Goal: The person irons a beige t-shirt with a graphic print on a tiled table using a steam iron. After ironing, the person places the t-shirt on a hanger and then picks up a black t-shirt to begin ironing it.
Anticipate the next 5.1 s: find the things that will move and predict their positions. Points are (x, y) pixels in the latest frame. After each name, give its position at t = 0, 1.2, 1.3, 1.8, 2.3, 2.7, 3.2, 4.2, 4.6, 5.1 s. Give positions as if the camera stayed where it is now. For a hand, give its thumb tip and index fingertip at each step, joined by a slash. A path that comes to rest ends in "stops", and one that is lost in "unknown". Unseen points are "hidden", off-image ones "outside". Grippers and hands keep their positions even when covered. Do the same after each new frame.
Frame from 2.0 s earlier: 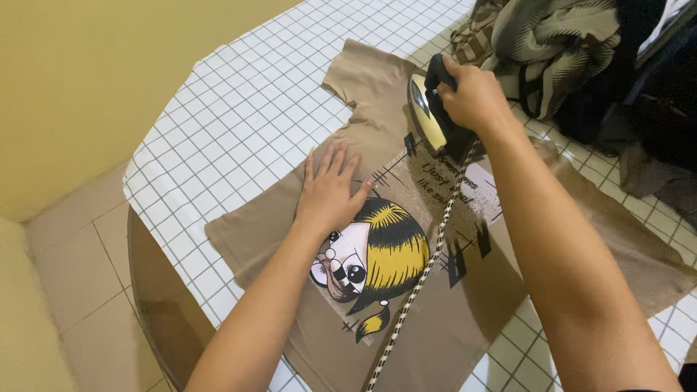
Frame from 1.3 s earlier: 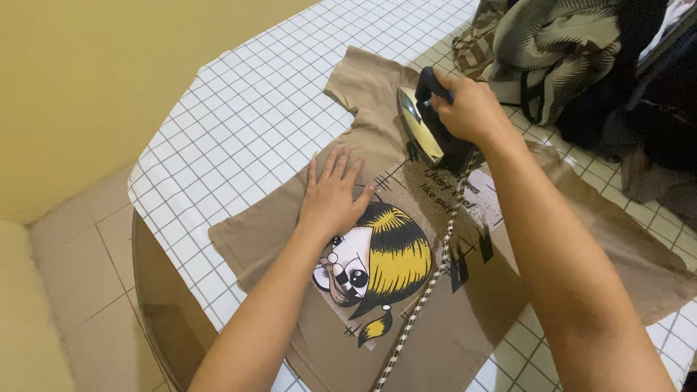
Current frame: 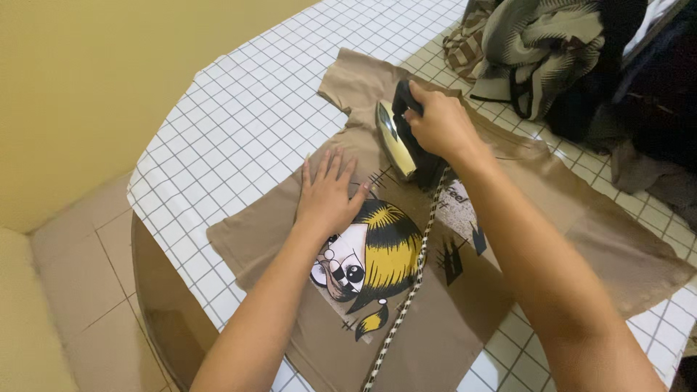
black and gold iron: (407, 137) (398, 143) (399, 138) (435, 116) (426, 121) (424, 124) (417, 126) (399, 139) (394, 141) (386, 148)
right hand: (410, 115)/(413, 78) (397, 122)/(399, 91) (398, 121)/(400, 87) (434, 99)/(439, 64) (427, 103)/(427, 68) (424, 108)/(424, 76) (422, 106)/(424, 71) (397, 122)/(400, 87) (392, 124)/(392, 93) (385, 129)/(383, 103)

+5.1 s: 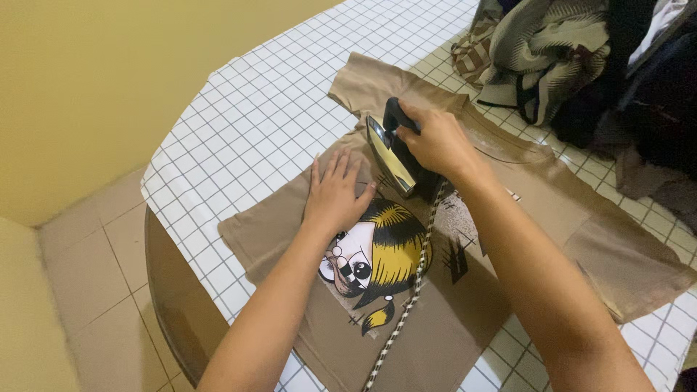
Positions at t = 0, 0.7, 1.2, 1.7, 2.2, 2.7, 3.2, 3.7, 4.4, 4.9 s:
black and gold iron: (399, 150) (385, 159) (386, 155) (381, 160) (375, 167) (374, 164) (370, 175) (366, 168) (362, 173) (356, 181)
left hand: (373, 187)/(356, 157) (355, 179)/(343, 153) (353, 183)/(341, 157) (338, 204)/(324, 172) (336, 207)/(320, 174) (337, 207)/(319, 173) (331, 206)/(331, 179) (335, 207)/(329, 178) (333, 207)/(328, 179) (333, 209)/(316, 173)
right hand: (399, 132)/(398, 106) (384, 142)/(383, 112) (384, 139)/(384, 108) (381, 145)/(378, 113) (376, 147)/(375, 113) (374, 146)/(373, 111) (367, 156)/(365, 126) (363, 152)/(363, 116) (359, 155)/(361, 117) (352, 162)/(350, 129)

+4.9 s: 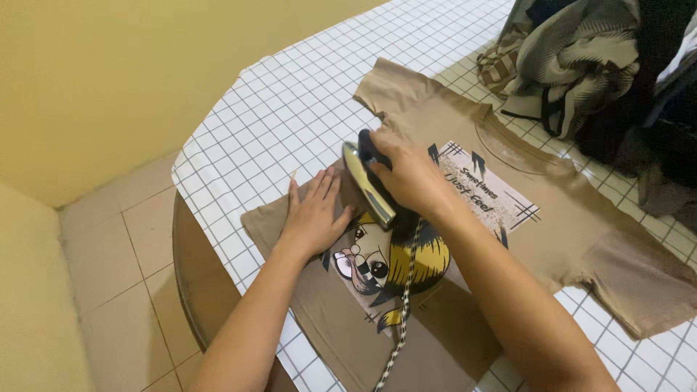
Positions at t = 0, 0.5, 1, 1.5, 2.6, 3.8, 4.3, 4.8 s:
black and gold iron: (376, 182) (372, 185) (376, 182) (368, 188) (360, 197) (351, 212) (339, 222) (337, 226)
left hand: (350, 210)/(335, 174) (342, 205)/(331, 173) (332, 200)/(327, 170) (327, 200)/(320, 171) (313, 199)/(309, 171) (302, 194)/(300, 170) (298, 196)/(296, 168) (292, 193)/(291, 169)
right hand: (373, 163)/(372, 132) (371, 165)/(369, 134) (372, 165)/(371, 137) (364, 175)/(365, 146) (356, 182)/(355, 150) (347, 197)/(342, 158) (335, 209)/(329, 169) (334, 211)/(329, 170)

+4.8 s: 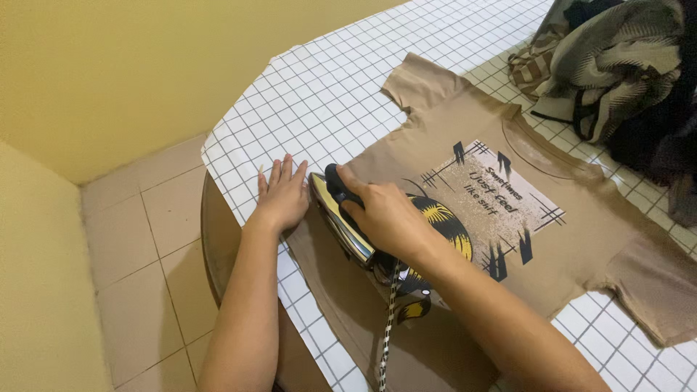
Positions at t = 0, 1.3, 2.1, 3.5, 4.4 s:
black and gold iron: (347, 217) (328, 231) (313, 230) (304, 241) (453, 189)
left hand: (303, 185)/(303, 161) (283, 170)/(276, 156) (267, 165)/(268, 152) (249, 150)/(248, 142) (415, 198)/(412, 182)
right hand: (346, 202)/(342, 162) (331, 218)/(322, 177) (310, 222)/(303, 181) (300, 229)/(290, 187) (468, 181)/(471, 137)

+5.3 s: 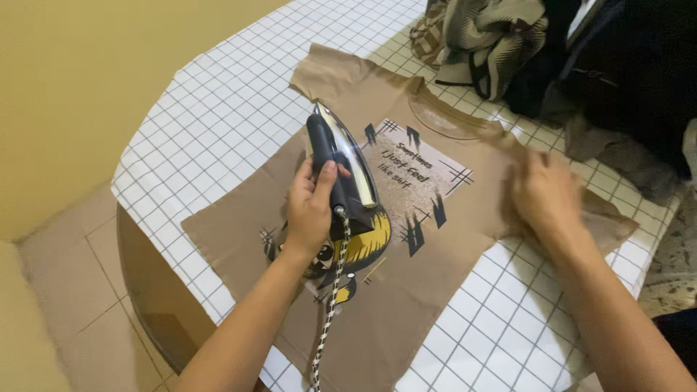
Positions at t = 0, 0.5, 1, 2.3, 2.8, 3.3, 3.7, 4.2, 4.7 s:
black and gold iron: (340, 167) (344, 170) (344, 169) (312, 165) (319, 151) (354, 119) (388, 92) (425, 88) (416, 104)
beige graphic t-shirt: (386, 201) (381, 199) (398, 212) (397, 208) (406, 216) (417, 218) stops
left hand: (330, 163)/(339, 159) (332, 166)/(343, 159) (334, 166)/(344, 161) (301, 161)/(314, 161) (311, 145)/(322, 147) (339, 103)/(370, 103) (360, 72)/(403, 73) (374, 99)/(370, 83) (363, 121)/(350, 102)
right hand: (513, 165)/(529, 151) (576, 179)/(604, 184) (602, 232)/(648, 221) outside (391, 384)/(368, 368) (366, 130)/(370, 109) (388, 100)/(399, 66) (438, 91)/(444, 64) (428, 97)/(431, 80)

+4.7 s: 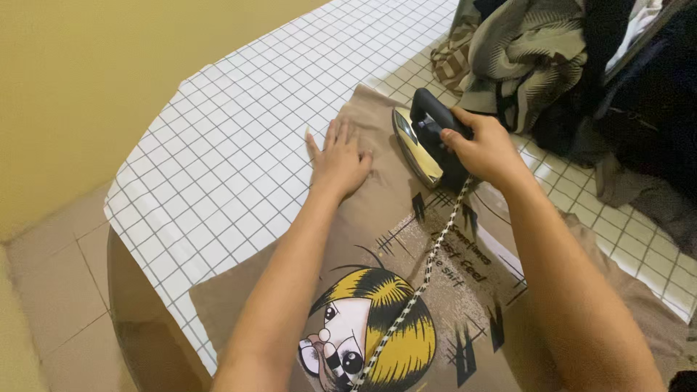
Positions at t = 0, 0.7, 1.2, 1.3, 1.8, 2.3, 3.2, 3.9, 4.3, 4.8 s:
black and gold iron: (429, 140) (413, 130) (412, 133) (412, 131) (414, 138) (408, 143) (406, 146) (404, 148) (395, 153) (398, 152)
right hand: (443, 135)/(447, 114) (422, 120)/(432, 95) (420, 120)/(427, 101) (419, 120)/(426, 100) (424, 125)/(428, 104) (420, 129)/(426, 107) (415, 138)/(424, 114) (411, 136)/(421, 112) (404, 138)/(414, 115) (406, 142)/(414, 116)

